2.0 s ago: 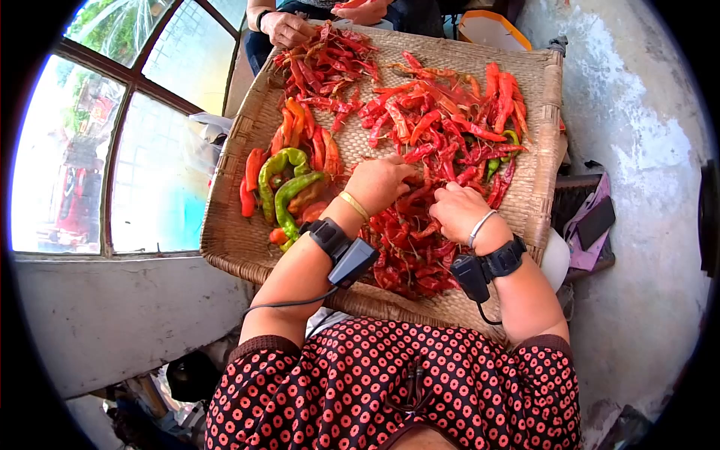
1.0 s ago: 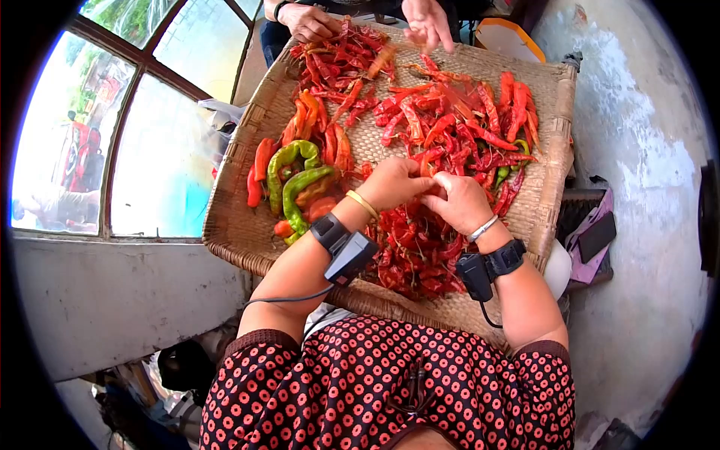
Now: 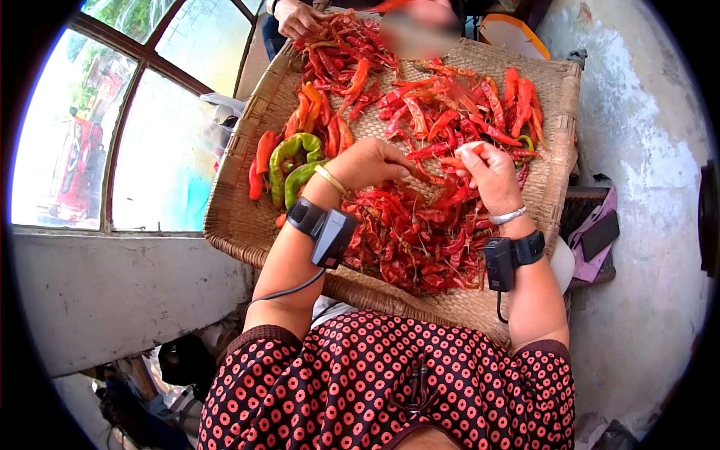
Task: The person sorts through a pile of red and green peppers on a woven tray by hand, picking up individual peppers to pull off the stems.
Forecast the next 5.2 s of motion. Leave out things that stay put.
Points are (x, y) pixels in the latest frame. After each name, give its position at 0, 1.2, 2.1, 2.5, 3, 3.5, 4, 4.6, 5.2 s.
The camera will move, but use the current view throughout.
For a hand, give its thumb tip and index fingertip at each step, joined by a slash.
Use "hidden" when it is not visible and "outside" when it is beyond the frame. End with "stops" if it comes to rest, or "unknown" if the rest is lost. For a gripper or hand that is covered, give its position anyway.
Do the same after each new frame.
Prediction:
red chili pepper: hidden hidden (419, 175) (382, 111) hidden hidden hidden hidden hidden
long red chili pepper: hidden hidden hidden hidden hidden hidden (422, 162) (417, 146) hidden
left hand: (405, 172)/(409, 171) (382, 170)/(373, 161) (413, 173)/(413, 171) (374, 130)/(368, 119) (395, 184)/(397, 163) (394, 186)/(382, 177) (420, 164)/(429, 137) (385, 149)/(392, 148) (426, 186)/(431, 170)
right hand: (464, 146)/(457, 152) (443, 211)/(443, 206) (431, 183)/(428, 179) (408, 235)/(412, 221) (452, 198)/(452, 179) (453, 197)/(450, 178) (444, 179)/(431, 179) (460, 151)/(456, 145) (437, 186)/(440, 179)

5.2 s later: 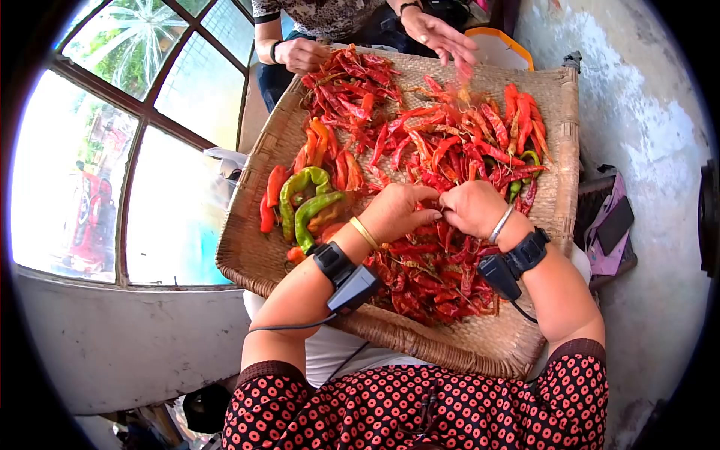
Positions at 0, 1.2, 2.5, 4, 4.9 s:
long orange-red pepper: hidden hidden hidden (432, 168) (341, 131)
left hand: (434, 214)/(437, 197) (391, 151)/(381, 134) (408, 170)/(412, 145) (399, 183)/(414, 158) (438, 221)/(437, 213)
right hand: (446, 212)/(447, 205) (454, 205)/(447, 187) (441, 195)/(433, 163) (463, 183)/(457, 178) (445, 192)/(440, 189)

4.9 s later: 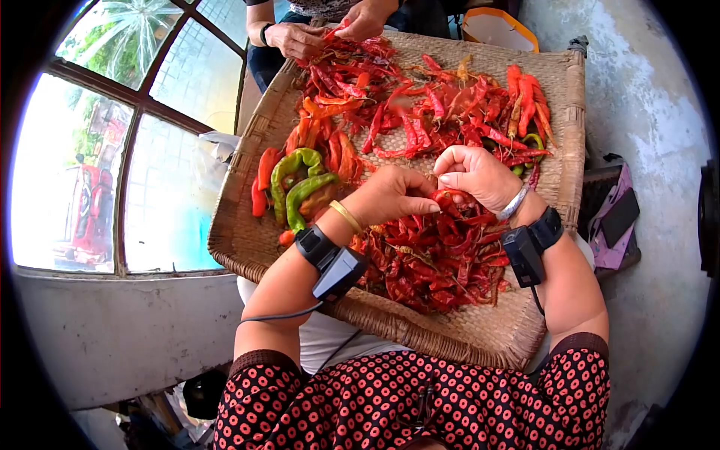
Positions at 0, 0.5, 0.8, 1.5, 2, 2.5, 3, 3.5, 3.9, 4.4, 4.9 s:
wrinkled red chili pepper: (448, 198) (386, 116) hidden hidden hidden hidden hidden hidden hidden hidden hidden
red chili pepper: hidden hidden (424, 189) (441, 175) (447, 170) (386, 120) hidden hidden hidden hidden hidden
left hand: (433, 206)/(432, 197) (381, 151)/(378, 130) (395, 167)/(398, 163) (409, 156)/(413, 159) (383, 138)/(378, 124) (372, 139)/(371, 129) (400, 208)/(400, 186) (427, 174)/(428, 161) (442, 189)/(435, 192) (401, 156)/(396, 135) (429, 184)/(433, 163)
right hand: (441, 175)/(436, 171) (436, 201)/(439, 188) (446, 190)/(448, 187) (454, 178)/(448, 175) (458, 179)/(459, 173) (457, 166)/(457, 157) (466, 184)/(461, 169) (474, 142)/(471, 139) (469, 142)/(462, 135) (461, 192)/(455, 173) (469, 186)/(467, 176)

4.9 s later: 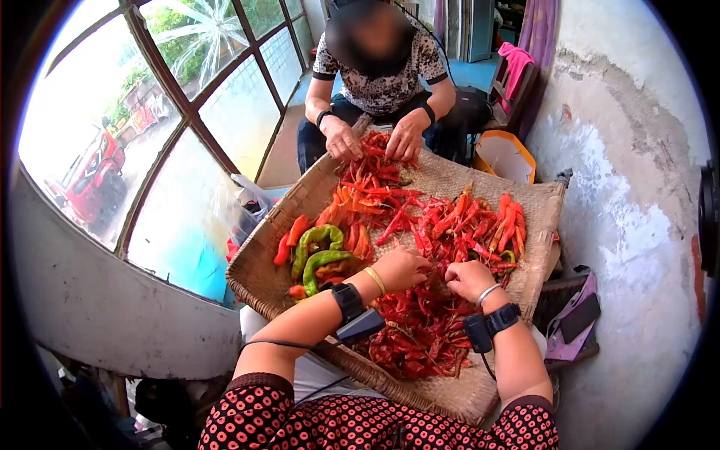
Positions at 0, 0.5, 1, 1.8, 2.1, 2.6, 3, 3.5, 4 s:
thin red chili pepper: hidden (452, 266) (368, 179) hidden hidden hidden hidden hidden hidden
left hand: (423, 277)/(429, 262) (443, 275)/(442, 271) (378, 197)/(370, 183) (409, 248)/(396, 242) (413, 234)/(412, 223) (418, 237)/(423, 235) (367, 187)/(377, 195) (436, 272)/(437, 273) (393, 199)/(396, 197)
right hand: (451, 283)/(452, 276) (465, 256)/(457, 256) (461, 251)/(456, 250) (459, 258)/(464, 232) (440, 271)/(437, 259) (434, 286)/(433, 280) (449, 272)/(441, 271) (452, 261)/(444, 262) (458, 258)/(464, 236)

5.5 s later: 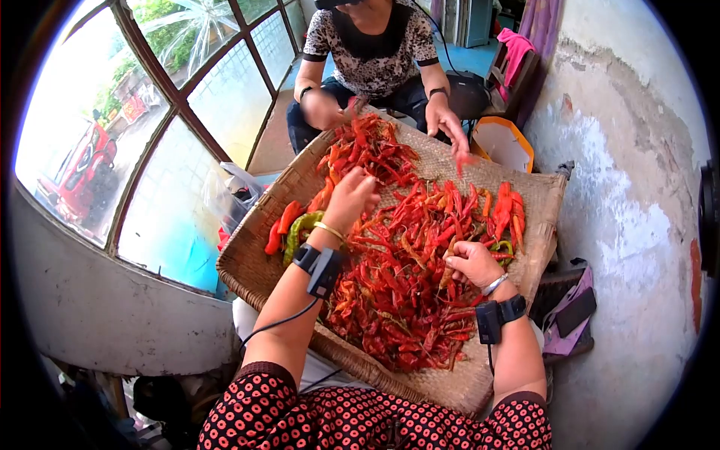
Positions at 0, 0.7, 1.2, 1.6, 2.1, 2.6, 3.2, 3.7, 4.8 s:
pale orange chili pepper: (449, 262) (442, 244) hidden hidden hidden hidden hidden hidden hidden
wrinkled red chili pepper: hidden hidden hidden hidden (455, 286) (440, 266) hidden hidden hidden
red chili pepper: hidden hidden hidden hidden hidden hidden hidden (439, 273) (424, 266)
left hand: (364, 171)/(363, 164) (436, 263)/(430, 268) (409, 201)/(400, 192) (409, 258)/(409, 252) (381, 177)/(387, 171) (431, 268)/(434, 265) (364, 179)/(355, 158) (381, 236)/(380, 231) (407, 262)/(410, 258)
right hand: (447, 256)/(448, 260) (463, 243)/(466, 244) (452, 272)/(457, 262) (451, 271)/(456, 266) (449, 275)/(447, 280) (453, 261)/(448, 265) (446, 286)/(459, 282) (454, 281)/(455, 280) (449, 262)/(452, 261)

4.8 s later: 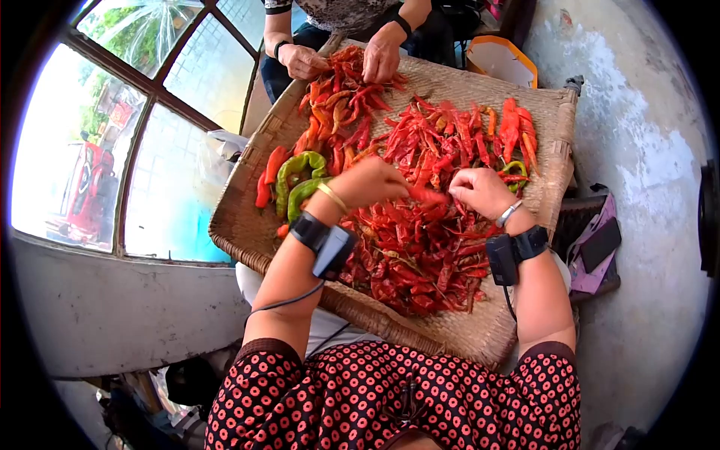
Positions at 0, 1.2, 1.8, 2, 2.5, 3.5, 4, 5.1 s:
short red pepper: hidden (457, 176) (408, 129) hidden hidden hidden hidden hidden
left hand: (404, 192)/(408, 188) (411, 158)/(408, 147) (414, 145)/(419, 154) (360, 110)/(367, 111) (429, 205)/(434, 199) (449, 195)/(448, 205) (385, 133)/(390, 131) (443, 202)/(441, 190)
right hand: (453, 188)/(457, 188) (472, 154)/(467, 154) (435, 204)/(434, 188) (430, 213)/(436, 200) (441, 208)/(441, 202) (447, 174)/(442, 165) (455, 179)/(454, 162) (463, 164)/(459, 157)

